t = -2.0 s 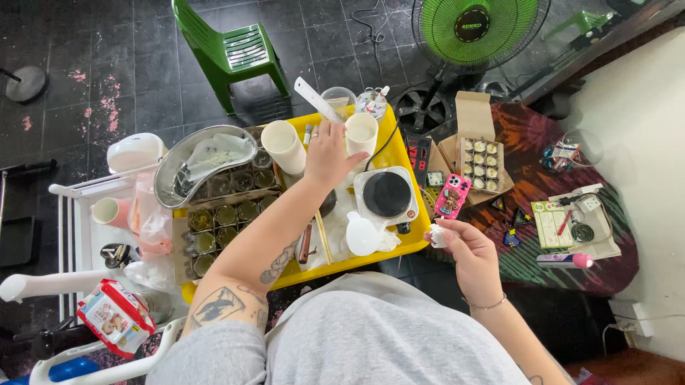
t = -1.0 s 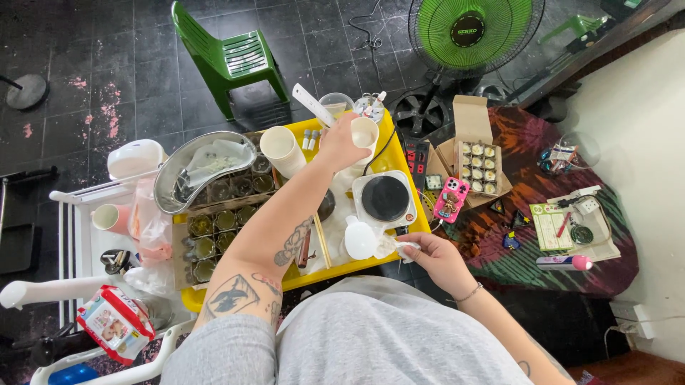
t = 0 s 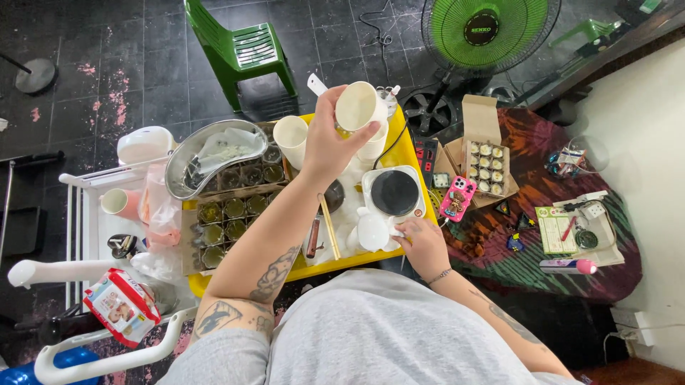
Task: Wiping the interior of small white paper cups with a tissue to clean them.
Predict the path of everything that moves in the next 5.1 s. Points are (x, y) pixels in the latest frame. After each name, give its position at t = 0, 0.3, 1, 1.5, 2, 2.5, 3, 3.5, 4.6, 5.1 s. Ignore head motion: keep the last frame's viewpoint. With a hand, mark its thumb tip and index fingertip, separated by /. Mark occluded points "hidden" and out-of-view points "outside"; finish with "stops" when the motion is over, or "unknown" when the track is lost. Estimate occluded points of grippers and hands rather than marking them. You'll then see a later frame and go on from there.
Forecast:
small white paper cup: (359, 107) (310, 147) (178, 208) (176, 216) (153, 251) (115, 283) (111, 286) (112, 286) (111, 278) (135, 264)
white tissue sheet: hidden hidden hidden hidden hidden hidden hidden (178, 179) (126, 185) (193, 215)
small crumpled tissue wad: (395, 231) (389, 247) hidden hidden hidden hidden hidden hidden hidden hidden
left hand: (376, 126)/(347, 92) (327, 166)/(294, 127) (193, 207)/(165, 202) (190, 218)/(170, 208) (175, 252)/(140, 239) (138, 280)/(102, 271) (134, 284)/(103, 276) (137, 283)/(103, 276) (138, 277)/(104, 264) (119, 305)/(143, 219)
right hand: (394, 239)/(398, 230) (396, 241)/(396, 238) (427, 201)/(425, 195) (412, 202)/(411, 199) (172, 225)/(180, 221) (173, 187)/(177, 188) (166, 198)/(172, 198) (165, 196)/(174, 199) (118, 161)/(131, 159) (214, 190)/(203, 196)

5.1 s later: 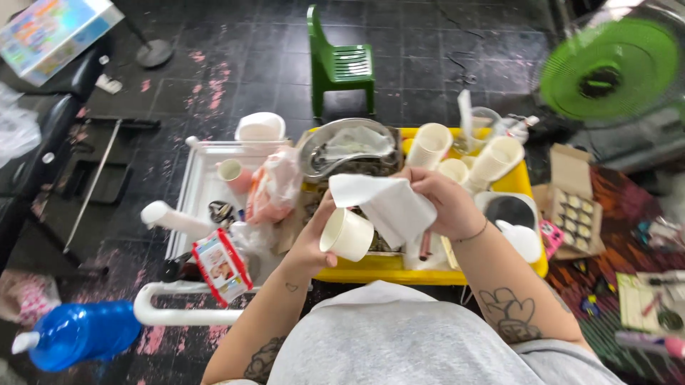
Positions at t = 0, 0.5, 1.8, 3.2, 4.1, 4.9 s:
small white paper cup: (347, 234) (432, 240) (542, 218) (511, 248) hidden (471, 272)
white tissue sheet: (387, 203) (446, 211) (560, 203) (533, 219) (451, 245) (487, 238)
left hand: (335, 267)/(351, 196) (449, 272)/(445, 211) (522, 230)/(565, 214) (525, 290)/(521, 225) (479, 287)/(472, 243) (484, 283)/(480, 238)
right hand: (414, 185)/(403, 188) (523, 231)/(508, 221) (497, 261)/(511, 247) (540, 222)/(520, 223) (471, 320)/(463, 262) (477, 334)/(470, 264)

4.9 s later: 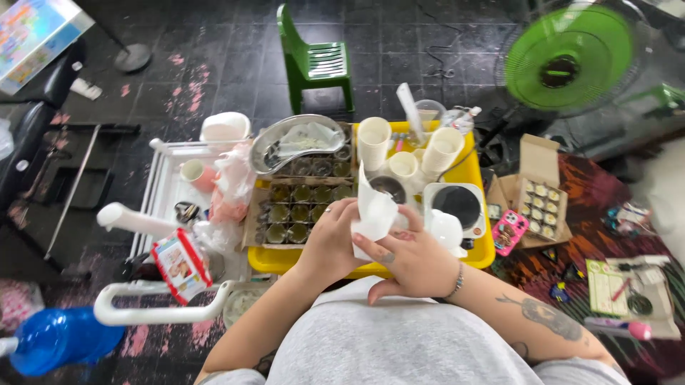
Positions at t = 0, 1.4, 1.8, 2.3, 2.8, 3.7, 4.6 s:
small white paper cup: (364, 244) (380, 225) (383, 238) (390, 228) (396, 218) (376, 232) (377, 232)
white tissue sheet: (375, 210) (409, 196) (390, 207) (376, 209) (360, 229) (379, 199) (416, 190)
left hand: (379, 253)/(369, 210) (394, 247)/(382, 205) (397, 250)/(384, 209) (398, 253)/(393, 216) (397, 252)/(389, 217) (389, 242)/(378, 206) (399, 245)/(369, 207)
right hand: (371, 301)/(356, 235) (392, 238)/(390, 225) (403, 254)/(412, 251) (402, 239)/(409, 231) (391, 296)/(373, 245) (371, 273)/(368, 231) (438, 232)/(440, 206)

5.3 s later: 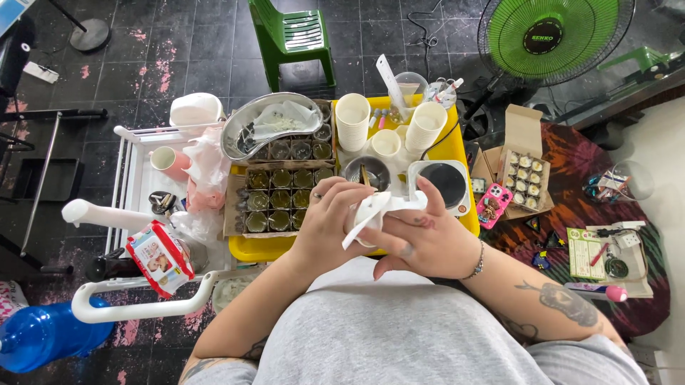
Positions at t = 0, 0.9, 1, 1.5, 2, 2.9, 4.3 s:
small white paper cup: (362, 227) (354, 223) (357, 228) (361, 225) (364, 220) (374, 207) (393, 208)
white tissue sheet: (377, 211) (431, 183) (441, 179) (415, 187) (397, 185) (370, 171) (361, 186)
left hand: (382, 239)/(367, 194) (381, 242)/(348, 192) (385, 249)/(353, 196) (387, 251)/(358, 197) (386, 253)/(361, 191) (385, 244)/(371, 233) (385, 241)/(382, 230)
right hand: (373, 274)/(362, 227) (491, 179)/(513, 173) (503, 172)/(521, 156) (450, 184)/(460, 171) (422, 216)/(423, 198) (398, 222)/(389, 181) (398, 230)/(383, 177)

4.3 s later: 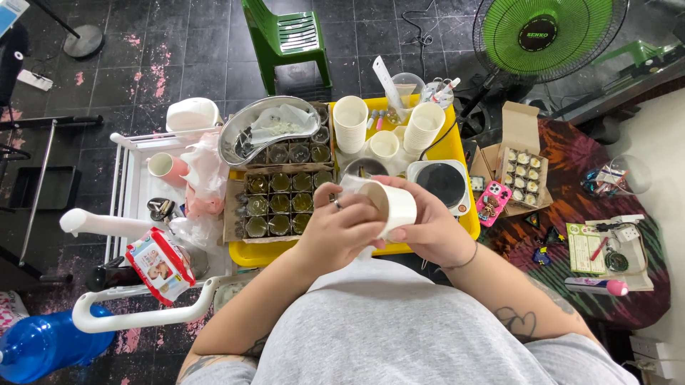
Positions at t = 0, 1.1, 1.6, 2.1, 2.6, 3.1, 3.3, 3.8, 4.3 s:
small white paper cup: (387, 209) (385, 138) hidden hidden hidden (387, 143) stops
small white paper cup: (427, 118) (427, 118) (434, 119) (431, 119) (451, 95) (427, 157) (414, 190) (372, 197) (349, 224)
white tissue sheet: (355, 187) (562, 246) (544, 248) (549, 248) (532, 224) (480, 183) (439, 185) (398, 204) (365, 213)
left hand: (381, 242)/(378, 231) (393, 151)/(387, 153) (441, 137)/(424, 99) (437, 138)/(431, 96) (461, 110)/(443, 61) (451, 211)/(461, 150) (435, 222)/(436, 154) (388, 228)/(382, 171) (362, 238)/(355, 197)
right hand: (394, 230)/(378, 177) (578, 221)/(587, 206) (562, 219)/(567, 203) (564, 219)/(565, 206) (554, 204)/(553, 190) (523, 165)/(543, 162) (440, 199)/(448, 192) (383, 230)/(383, 212) (368, 224)/(365, 206)

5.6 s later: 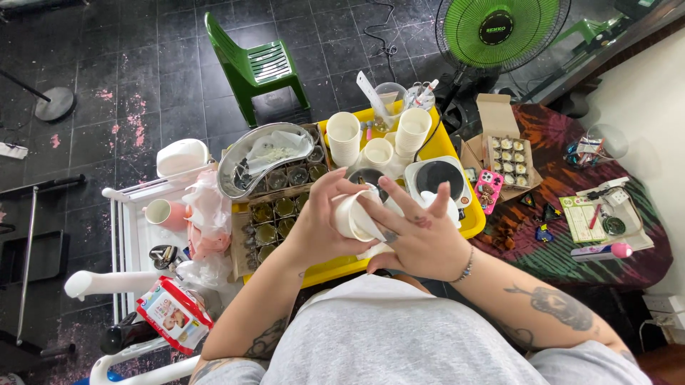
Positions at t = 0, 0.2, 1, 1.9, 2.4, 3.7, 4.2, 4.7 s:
small white paper cup: (356, 217) (358, 218) (358, 219) (401, 213) (402, 228) (425, 231) (429, 233) (421, 209)
white tissue sheet: (369, 214) (366, 223) (423, 198) (419, 178) (426, 224) (419, 189) (438, 204) (459, 205)
left hand: (377, 244)/(344, 169) (374, 248)/(349, 177) (370, 247)/(355, 196) (386, 245)/(396, 239) (426, 253)/(431, 235) (441, 253)/(417, 241) (453, 256)/(441, 255) (428, 212)/(418, 184)
right hand: (367, 266)/(362, 210) (367, 288)/(352, 215) (400, 228)/(401, 210) (416, 232)/(405, 182) (422, 257)/(432, 239) (437, 193)/(418, 191) (441, 207)/(422, 212) (453, 219)/(455, 208)

